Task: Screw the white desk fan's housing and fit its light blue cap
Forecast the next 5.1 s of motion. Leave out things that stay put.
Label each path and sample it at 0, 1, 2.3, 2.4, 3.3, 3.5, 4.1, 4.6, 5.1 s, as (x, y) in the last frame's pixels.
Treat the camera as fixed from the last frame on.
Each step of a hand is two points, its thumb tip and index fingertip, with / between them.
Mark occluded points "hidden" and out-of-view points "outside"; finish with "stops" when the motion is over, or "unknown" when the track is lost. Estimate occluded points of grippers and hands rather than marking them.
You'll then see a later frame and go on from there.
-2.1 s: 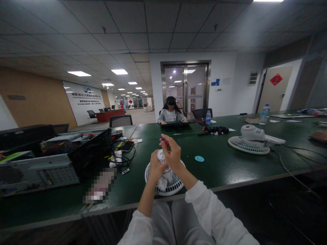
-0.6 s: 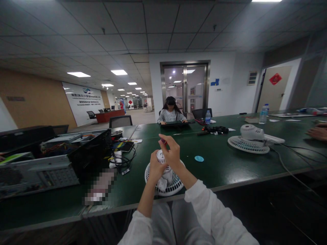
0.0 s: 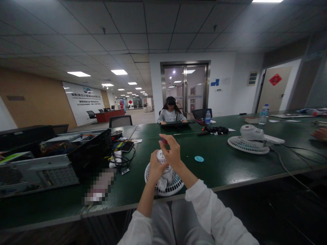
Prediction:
small screwdriver with red and blue handle: (163, 146) (163, 146) (164, 146) (163, 145) (169, 144) (171, 143) (188, 143) (190, 162) (191, 162)
right hand: (161, 141)/(158, 136) (161, 142)/(157, 135) (161, 140)/(159, 135) (162, 141)/(159, 135) (168, 141)/(169, 133) (172, 140)/(174, 133) (190, 141)/(193, 139) (192, 160)/(191, 161) (195, 154)/(192, 154)

